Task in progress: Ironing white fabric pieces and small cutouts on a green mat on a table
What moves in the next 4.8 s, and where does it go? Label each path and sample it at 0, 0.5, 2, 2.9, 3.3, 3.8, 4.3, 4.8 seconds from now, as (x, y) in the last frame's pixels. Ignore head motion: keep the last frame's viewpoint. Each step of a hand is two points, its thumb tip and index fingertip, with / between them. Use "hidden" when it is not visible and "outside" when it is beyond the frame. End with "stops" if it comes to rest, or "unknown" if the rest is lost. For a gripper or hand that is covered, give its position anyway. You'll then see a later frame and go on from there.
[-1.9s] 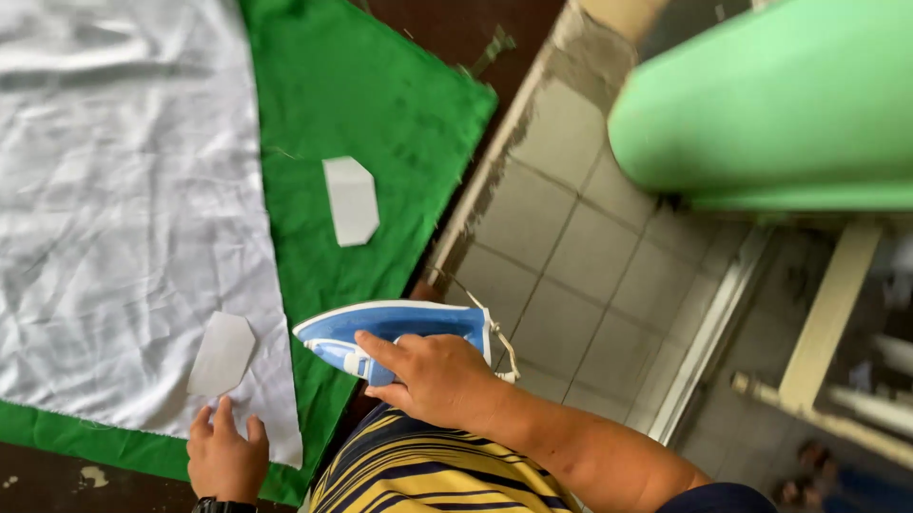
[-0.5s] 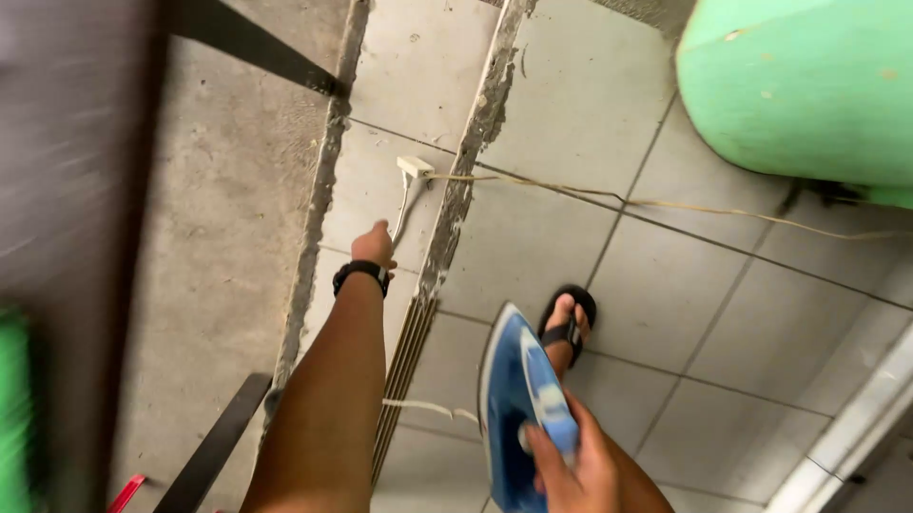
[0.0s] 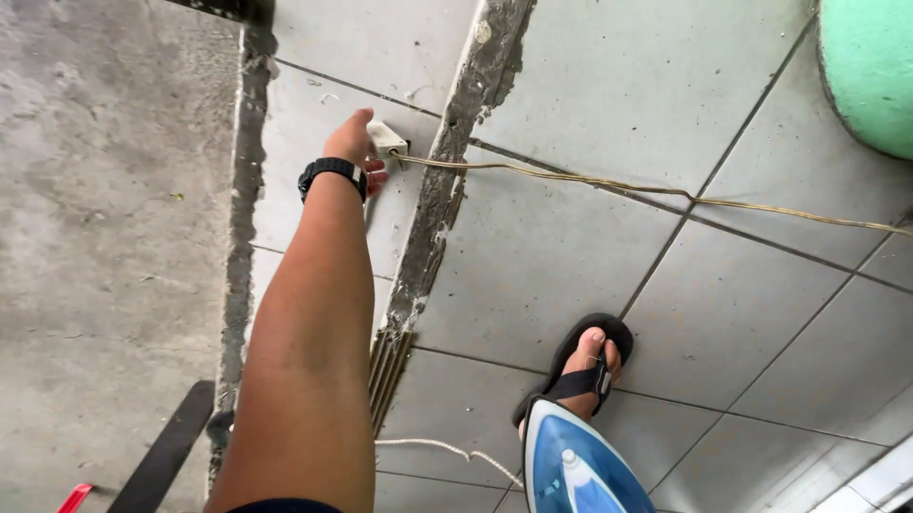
white extension socket with cord: (387, 140) (379, 212) hidden hidden hidden hidden hidden hidden
left hand: (367, 115)/(359, 143) (368, 184)/(358, 198) outside outside outside outside outside outside

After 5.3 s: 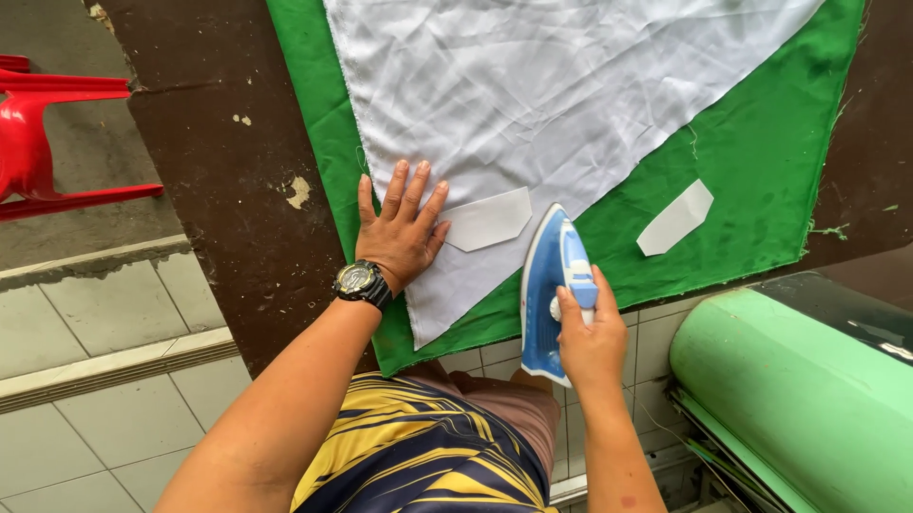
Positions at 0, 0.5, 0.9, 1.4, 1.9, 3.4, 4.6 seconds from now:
blue and white iron: (556, 292) (531, 288) (547, 300) (544, 300) (523, 262) (480, 268) (514, 272)
left hand: (447, 221)/(445, 186) (455, 219)/(457, 184) (498, 215)/(516, 165) (489, 230)/(503, 183) (464, 273)/(482, 232) (440, 220)/(421, 192) (465, 266)/(476, 224)
right hand: (557, 291)/(585, 270) (532, 289)/(560, 266) (553, 306)/(581, 284) (547, 306)/(577, 283) (523, 272)/(551, 248) (478, 286)/(507, 251) (517, 284)/(547, 255)

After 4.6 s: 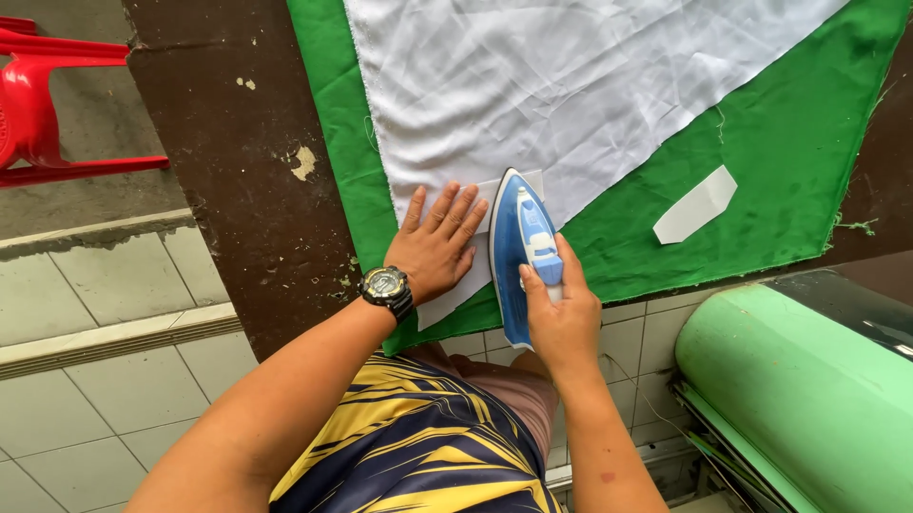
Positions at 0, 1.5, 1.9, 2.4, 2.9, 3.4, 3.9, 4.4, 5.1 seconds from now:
blue and white iron: (522, 254) (583, 342) (581, 349) (576, 351) (723, 326) (907, 251) (912, 229) (879, 229) (879, 229)
large white fabric piece: (542, 78) (524, 47) outside stops
green cloth mat: (635, 178) (635, 178) (635, 178) (635, 178) (635, 178) (635, 178) (635, 178) (656, 183) (658, 187)
left hand: (472, 246)/(485, 203) (440, 65)/(433, 70) (504, 177)/(523, 147) (509, 231)/(512, 179) (466, 341)/(480, 301) (479, 325)/(472, 305) (503, 319)/(500, 311) (519, 310)/(510, 307) (563, 314)/(552, 312)
right hand: (525, 266)/(558, 237) (605, 350)/(628, 327) (602, 359)/(626, 334) (596, 362)/(618, 337) (761, 327)/(771, 325) outside outside (906, 294)/(897, 302) (521, 297)/(523, 292)

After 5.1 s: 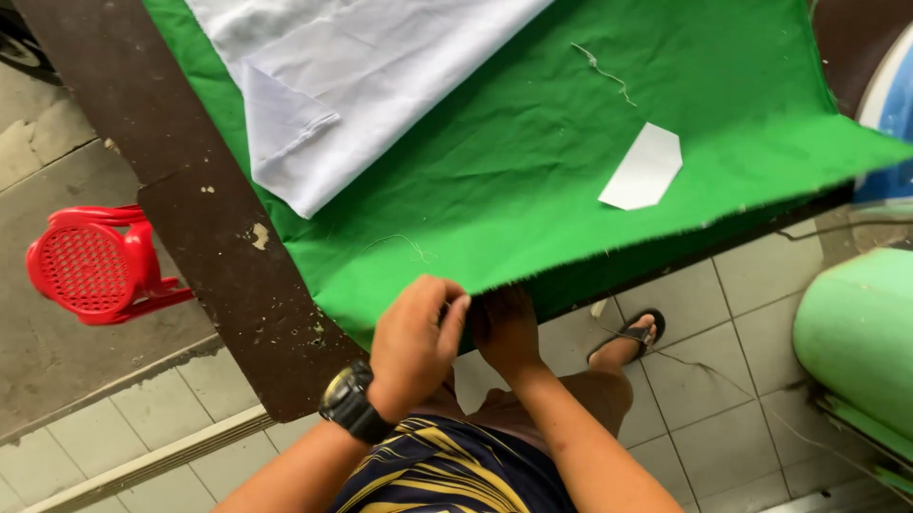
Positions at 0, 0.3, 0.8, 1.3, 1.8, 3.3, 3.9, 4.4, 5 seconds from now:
green cloth mat: (528, 164) (520, 167) (501, 182) (506, 186) (516, 173) (491, 120) (492, 124) (500, 128) (425, 116)
left hand: (471, 309)/(464, 310) (482, 332)/(474, 333) (488, 356)/(483, 366) (488, 350)/(482, 355) (352, 312)/(360, 306) (486, 323)/(482, 275) (487, 407)/(509, 363) (271, 208)/(214, 191) (269, 220)/(205, 195)
right hand: (480, 312)/(480, 306) (476, 310)/(474, 302) (463, 326)/(464, 317) (482, 348)/(485, 337) (400, 399)/(431, 355) (516, 199)/(528, 187) (507, 211)/(512, 193) (506, 223)/(511, 207) (393, 377)/(401, 334)

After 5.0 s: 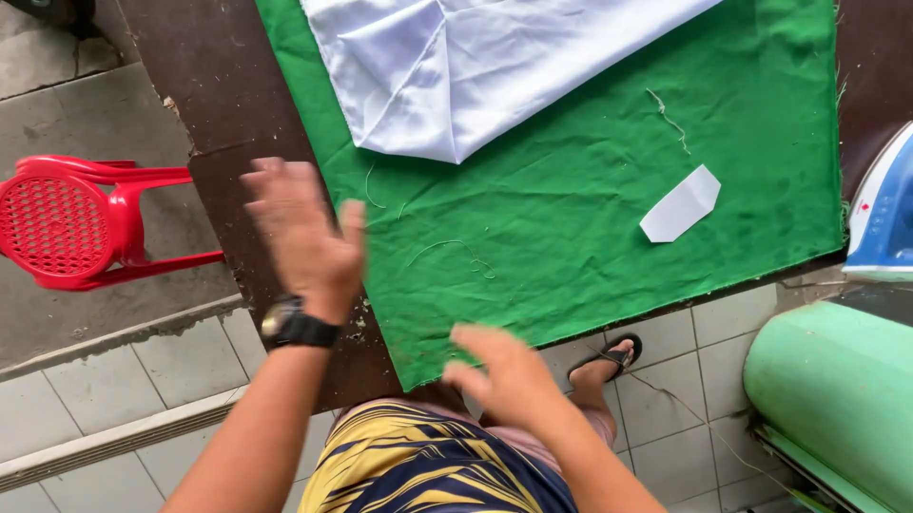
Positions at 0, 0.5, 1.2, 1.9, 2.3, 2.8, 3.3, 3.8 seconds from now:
large white fabric piece: (471, 54) (471, 54) (471, 54) outside (475, 16) (478, 43) (494, 68) (496, 68)
left hand: (346, 208)/(288, 174) (455, 376)/(452, 347) (407, 74)/(386, 49) (426, 116)/(418, 112) (376, 283)/(372, 264) (426, 279)/(414, 250) (435, 326)/(426, 318) (406, 280)/(397, 287)
right hand: (451, 378)/(456, 337) (428, 321)/(449, 279) (399, 303)/(422, 240) (412, 323)/(426, 273) (523, 218)/(523, 205) (560, 162)/(580, 159) (601, 185)/(596, 210) (585, 205)/(586, 218)

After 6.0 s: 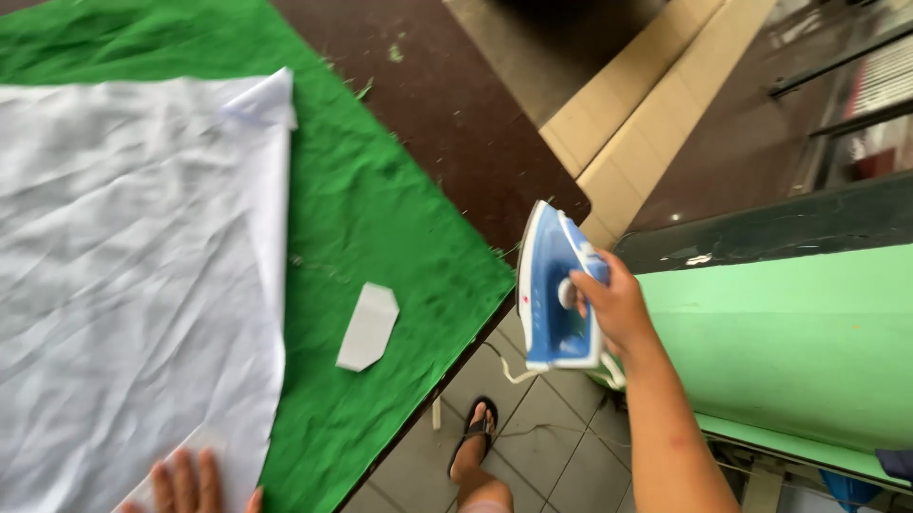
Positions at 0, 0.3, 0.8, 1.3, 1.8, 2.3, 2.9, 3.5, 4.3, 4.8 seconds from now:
blue and white iron: (561, 292) (453, 433) (234, 504) (210, 487) (175, 511) outside outside outside (241, 479) (246, 475)
right hand: (564, 275)/(576, 254) (451, 442)/(467, 388) outside/(226, 467) outside/(201, 455) outside/(167, 482) outside/(141, 497) outside outside/(175, 508) (189, 490)/(234, 437) (197, 481)/(241, 431)

